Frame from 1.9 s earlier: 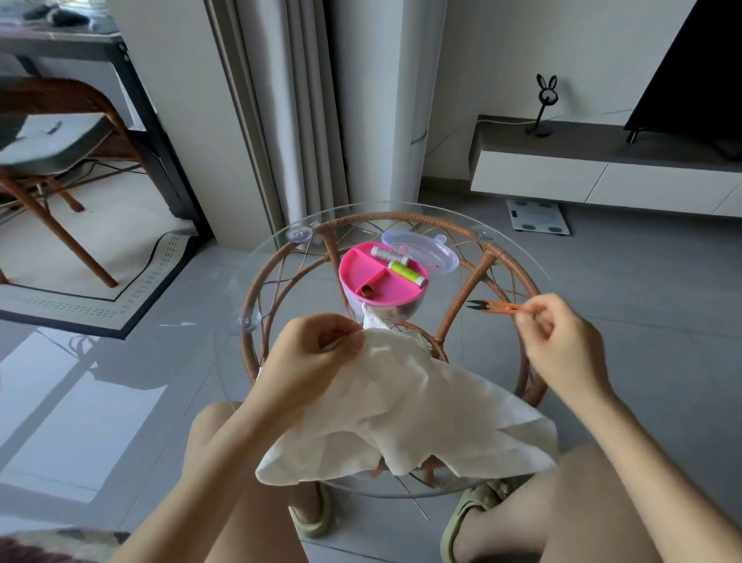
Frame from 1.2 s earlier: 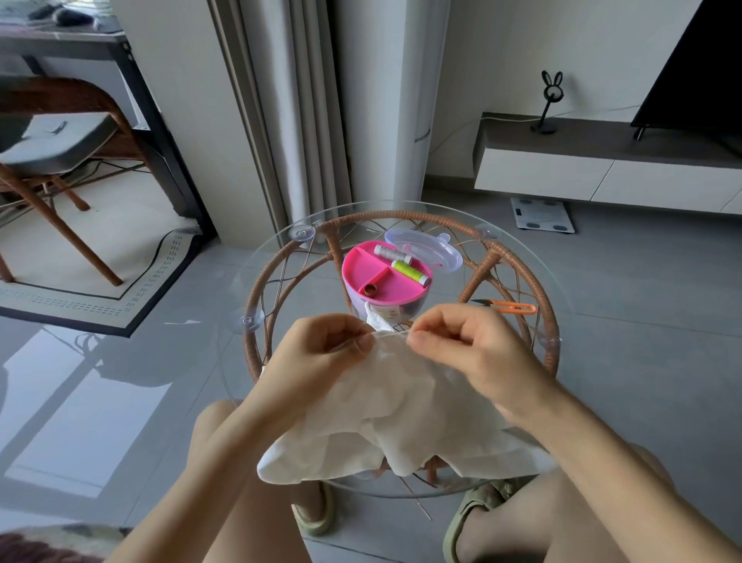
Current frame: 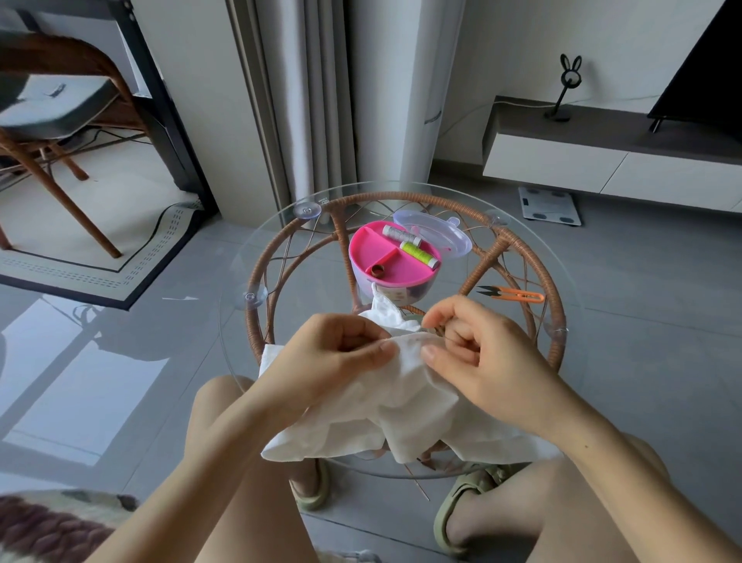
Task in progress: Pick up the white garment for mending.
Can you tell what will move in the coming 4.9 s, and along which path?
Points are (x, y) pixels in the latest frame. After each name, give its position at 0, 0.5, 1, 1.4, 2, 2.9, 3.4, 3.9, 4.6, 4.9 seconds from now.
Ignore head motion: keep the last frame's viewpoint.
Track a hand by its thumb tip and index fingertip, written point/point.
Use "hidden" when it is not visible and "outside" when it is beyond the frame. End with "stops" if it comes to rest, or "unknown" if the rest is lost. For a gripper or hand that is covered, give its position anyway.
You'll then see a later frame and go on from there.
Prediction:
sewing needle with white thread: (436, 332) (427, 344) (426, 343) (419, 344) (423, 344) (418, 342) (480, 318) (528, 300) (509, 291) (497, 285)
left hand: (397, 344)/(398, 358) (392, 344)/(399, 348) (391, 341)/(398, 346) (400, 343)/(404, 347) (398, 344)/(402, 353) (422, 349)/(416, 357) (425, 346)/(424, 356) (377, 338)/(376, 342) (389, 346)/(384, 349) (385, 348)/(388, 352)
right hand: (420, 342)/(426, 338) (433, 345)/(431, 358) (431, 343)/(433, 360) (427, 347)/(430, 360) (430, 342)/(424, 353) (420, 348)/(413, 348) (413, 336)/(414, 339) (534, 303)/(531, 314) (418, 332)/(417, 334) (507, 273)/(505, 284)

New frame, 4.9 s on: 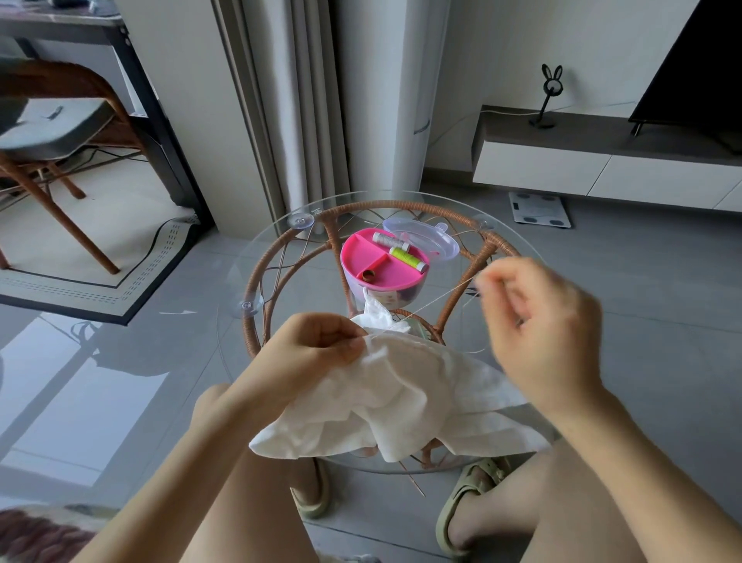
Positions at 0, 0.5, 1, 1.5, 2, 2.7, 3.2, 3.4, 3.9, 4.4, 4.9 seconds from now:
white garment: (394, 392) (394, 395) (390, 397) (383, 398) (381, 397) (386, 397) (389, 399) (388, 399) (390, 400) (389, 407) (396, 401)
sewing needle with white thread: (475, 282) (451, 314) (428, 344) (409, 357) (404, 357) (403, 354) (402, 351) (398, 351) (404, 354) (422, 345) (449, 331)
left hand: (374, 346)/(377, 350) (385, 348)/(392, 354) (385, 355)/(388, 367) (381, 354)/(386, 365) (381, 354)/(384, 363) (380, 357)/(388, 359) (388, 355)/(387, 364) (383, 360)/(389, 369) (388, 355)/(394, 361) (414, 353)/(410, 369) (387, 349)/(389, 368)
right hand: (483, 271)/(483, 282) (410, 325)/(398, 309) (405, 351)/(410, 346) (415, 357)/(413, 372) (413, 358)/(414, 375) (409, 355)/(407, 370) (409, 354)/(402, 359) (401, 357)/(391, 359) (408, 361)/(400, 365) (396, 347)/(393, 350) (442, 323)/(430, 339)

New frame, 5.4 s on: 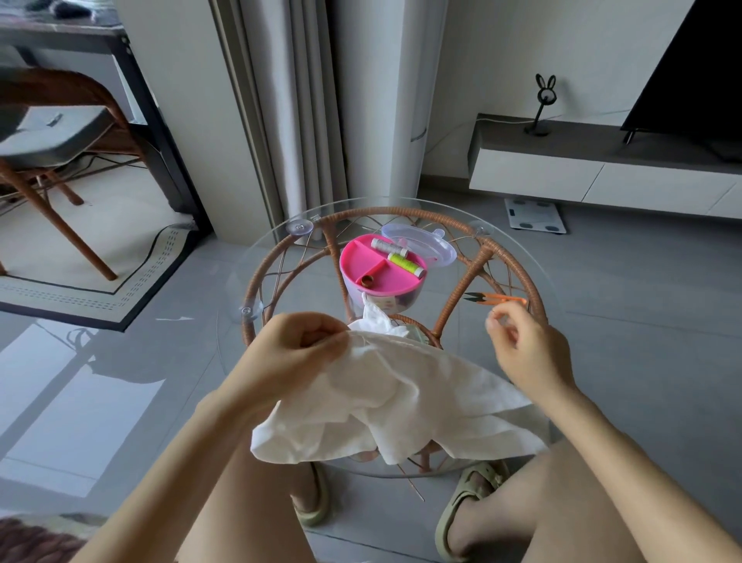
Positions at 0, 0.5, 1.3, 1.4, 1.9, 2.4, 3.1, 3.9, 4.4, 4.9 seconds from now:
white garment: (394, 395) (382, 395) (390, 400) (385, 399) (384, 400) (378, 402) (376, 408) (387, 402) stops
sewing needle with white thread: (490, 317) hidden hidden hidden (417, 348) (401, 358) (395, 359) (398, 356) (394, 353) (401, 351)
left hand: (345, 336)/(358, 342) (361, 339)/(365, 346) (375, 350)/(390, 354) (373, 357)/(385, 359) (370, 368)/(375, 368) (379, 362)/(380, 367) (394, 370)/(393, 371) (383, 365)/(390, 371) (386, 361)/(392, 372) (395, 355)/(403, 366)
right hand: (490, 317)/(493, 323) (396, 337)/(400, 340) (389, 337)/(379, 326) (393, 346)/(396, 359) (416, 346)/(414, 356) (405, 354)/(410, 372) (404, 362)/(410, 378) (399, 356)/(394, 363) (396, 356)/(391, 364) (399, 347)/(397, 349)

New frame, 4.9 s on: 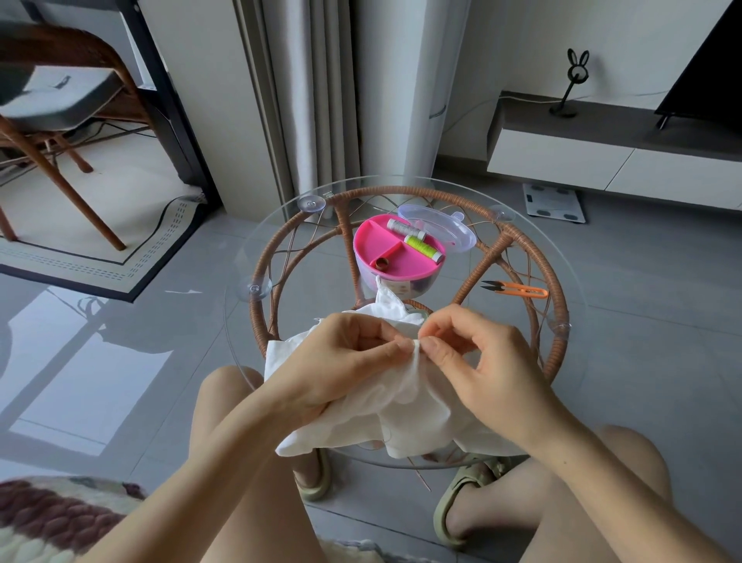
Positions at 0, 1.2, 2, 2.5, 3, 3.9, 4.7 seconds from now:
sewing needle with white thread: (417, 340) hidden hidden hidden (497, 296) hidden (420, 340)
left hand: (412, 345)/(419, 356) (372, 320)/(372, 334) (379, 327)/(385, 338) (381, 329)/(384, 338) (383, 328)/(392, 344) (408, 360)/(406, 364) (401, 353)/(399, 359)
right hand: (416, 336)/(414, 338) (442, 316)/(440, 306) (404, 340)/(400, 309) (413, 347)/(402, 339) (531, 313)/(502, 310) (420, 346)/(428, 356) (423, 332)/(414, 342)

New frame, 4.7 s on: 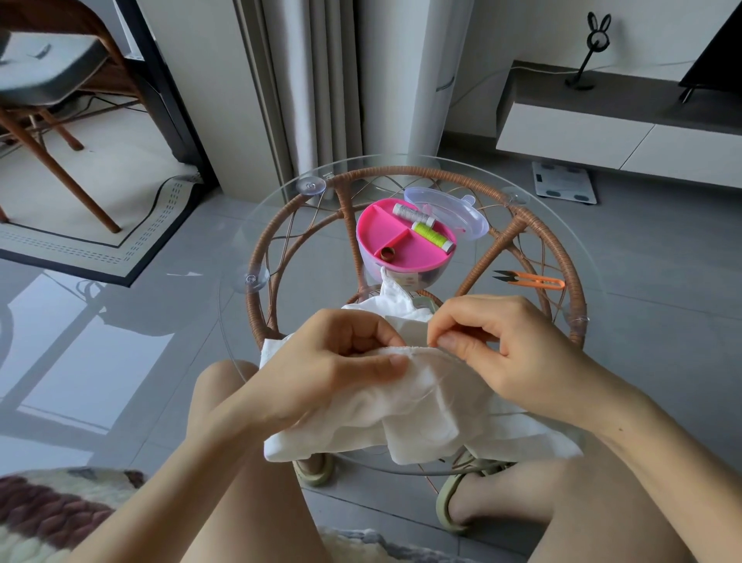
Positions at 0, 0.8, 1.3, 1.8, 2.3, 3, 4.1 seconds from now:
white garment: (408, 397) (405, 399) (416, 407) (432, 410) (445, 421) (445, 421) (428, 416)
sewing needle with white thread: (432, 346) (421, 344) (433, 346) (427, 332) (428, 328) (448, 346) (459, 345)
left hand: (412, 364)/(410, 371) (417, 362)/(425, 370) (433, 357)/(436, 366) (414, 388)/(429, 352) (454, 378)/(439, 369) (489, 341)/(463, 355) (470, 362)/(445, 385)
right hand: (435, 337)/(426, 348) (428, 354)/(417, 353) (445, 344)/(422, 329) (432, 332)/(426, 334) (435, 327)/(429, 329) (433, 349)/(413, 339) (461, 347)/(461, 345)

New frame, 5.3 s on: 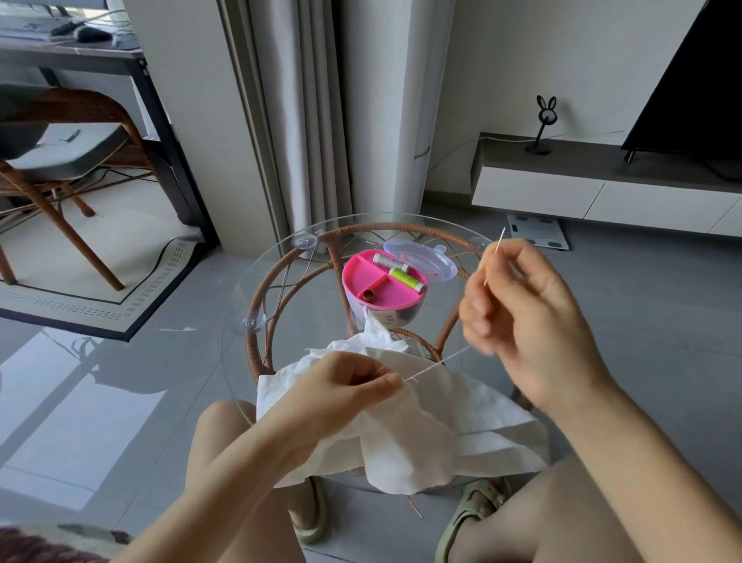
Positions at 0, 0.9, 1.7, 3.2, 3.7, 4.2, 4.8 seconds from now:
white garment: (406, 418) (401, 422) (405, 415) (388, 420) (387, 422) (388, 420) (392, 417)
sewing needle with white thread: (499, 241) (442, 318) (440, 255) (395, 386) (388, 386) (393, 384) (384, 374)
left hand: (407, 375)/(402, 395) (400, 394)/(390, 401) (399, 409)/(390, 406) (375, 398)/(381, 395) (382, 398)/(387, 401) (384, 392)/(391, 400) (386, 393)/(384, 402)
right hand: (482, 260)/(479, 279) (440, 320)/(442, 333) (444, 245)/(436, 250) (398, 384)/(389, 388) (390, 383)/(382, 386) (403, 387)/(391, 386) (414, 380)/(397, 383)

